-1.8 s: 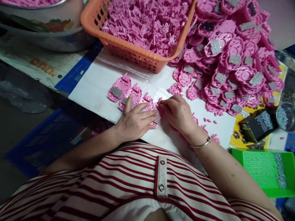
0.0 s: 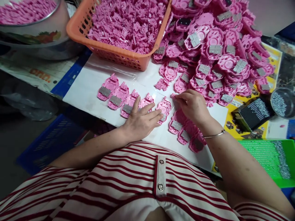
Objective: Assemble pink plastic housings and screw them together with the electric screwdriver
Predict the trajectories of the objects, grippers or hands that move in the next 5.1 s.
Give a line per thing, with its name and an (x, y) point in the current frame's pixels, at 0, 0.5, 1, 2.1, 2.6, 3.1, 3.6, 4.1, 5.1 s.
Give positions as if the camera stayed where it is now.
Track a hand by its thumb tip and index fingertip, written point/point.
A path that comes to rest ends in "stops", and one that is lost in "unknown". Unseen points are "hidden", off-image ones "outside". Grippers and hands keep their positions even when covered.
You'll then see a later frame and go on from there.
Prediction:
pink housing with metal plate: (163, 110) (161, 111) (161, 111) (163, 113) (167, 112) (168, 115) (165, 119) (165, 111) (158, 110)
small pink plastic clip: (173, 96) (165, 101) (164, 102) hidden hidden hidden hidden hidden hidden
left hand: (160, 122)/(165, 115) (160, 122)/(163, 115) (160, 121)/(163, 115) (163, 122)/(165, 115) (168, 123)/(170, 116) (166, 124)/(171, 120) (164, 126)/(168, 121) (163, 124)/(164, 117) (157, 123)/(159, 115)
right hand: (177, 97)/(173, 97) (169, 104)/(164, 101) (170, 107)/(164, 102) (169, 109)/(166, 107) (172, 109)/(171, 110) (174, 113)/(171, 110) (171, 115)/(169, 113) (182, 105)/(176, 100) (171, 95)/(166, 94)

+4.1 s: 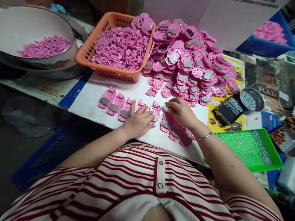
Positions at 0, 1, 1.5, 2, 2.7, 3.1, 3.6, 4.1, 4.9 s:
pink housing with metal plate: (155, 112) (149, 111) stops
small pink plastic clip: hidden (155, 102) (150, 106) (150, 105) (150, 105) (150, 105) hidden hidden hidden
left hand: (154, 124)/(155, 118) (149, 123)/(151, 116) (150, 123)/(150, 114) unknown
right hand: (169, 106)/(164, 103) (159, 99)/(156, 99) (152, 106)/(150, 105) (152, 109)/(150, 107) (154, 108)/(151, 108) (152, 110)/(151, 111) (151, 111)/(151, 112) (169, 101)/(166, 100) (157, 96)/(155, 96)

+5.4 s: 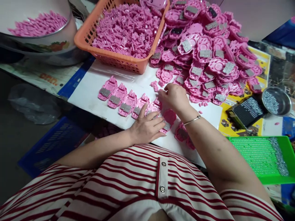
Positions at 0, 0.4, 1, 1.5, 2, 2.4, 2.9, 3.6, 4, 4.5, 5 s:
small pink plastic clip: (157, 91) (170, 97) (170, 111) (170, 111) hidden hidden hidden hidden hidden hidden hidden
small pink plastic clip: hidden hidden hidden hidden hidden (160, 88) (176, 119) (186, 143) (196, 127) (185, 121) (185, 122)
left hand: (165, 133)/(165, 124) (165, 132)/(166, 123) (164, 132)/(166, 124) (164, 132)/(167, 124) (165, 133)/(167, 124) (166, 132)/(167, 123) (166, 121)/(169, 113) (187, 141)/(188, 127) (183, 143)/(185, 133) (179, 140)/(184, 132) (179, 141)/(184, 132)
right hand: (163, 90)/(165, 90) (171, 99)/(171, 97) (174, 116)/(170, 111) (173, 119)/(171, 115) (173, 109)/(171, 103) (159, 86)/(159, 87) (176, 119)/(178, 112) (185, 148)/(185, 143) (198, 130)/(196, 125) (188, 124)/(185, 121) (186, 129)/(185, 123)

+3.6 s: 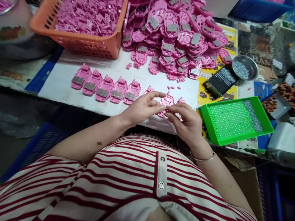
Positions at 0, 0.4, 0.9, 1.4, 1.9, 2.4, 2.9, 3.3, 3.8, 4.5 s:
small pink plastic clip: (166, 110) (177, 97) (168, 97) (167, 98) hidden hidden hidden hidden hidden hidden
left hand: (166, 107)/(167, 97) (166, 115)/(168, 105) stops
right hand: (165, 115)/(163, 108) (178, 99)/(176, 96) (171, 99)/(168, 97) (170, 103)/(168, 99) (172, 102)/(168, 99) (170, 102)/(168, 99) (170, 103)/(168, 99) (171, 102)/(168, 100) (175, 99)/(173, 95) (174, 100)/(172, 102)

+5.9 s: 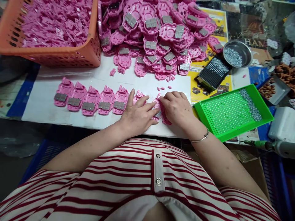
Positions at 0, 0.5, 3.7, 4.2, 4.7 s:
electric screwdriver: (279, 148) (279, 148) hidden hidden outside
pink housing with metal plate: (157, 108) (158, 108) (178, 112) (177, 112) (167, 112)
pink housing with metal plate: (167, 116) (167, 116) (182, 124) stops
left hand: (156, 118)/(160, 110) (156, 118)/(160, 110) (186, 135)/(183, 126) (184, 122)/(178, 107) (170, 118)/(168, 111)

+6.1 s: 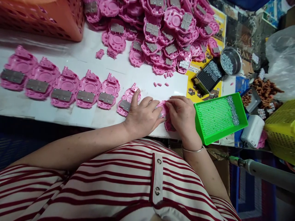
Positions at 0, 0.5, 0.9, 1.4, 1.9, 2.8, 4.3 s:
right hand: (167, 101)/(166, 101) (166, 105)/(163, 104) (167, 108)/(166, 108) (171, 109)/(168, 110) (175, 105)/(171, 105) (168, 105)/(169, 107) (169, 97)/(171, 104)

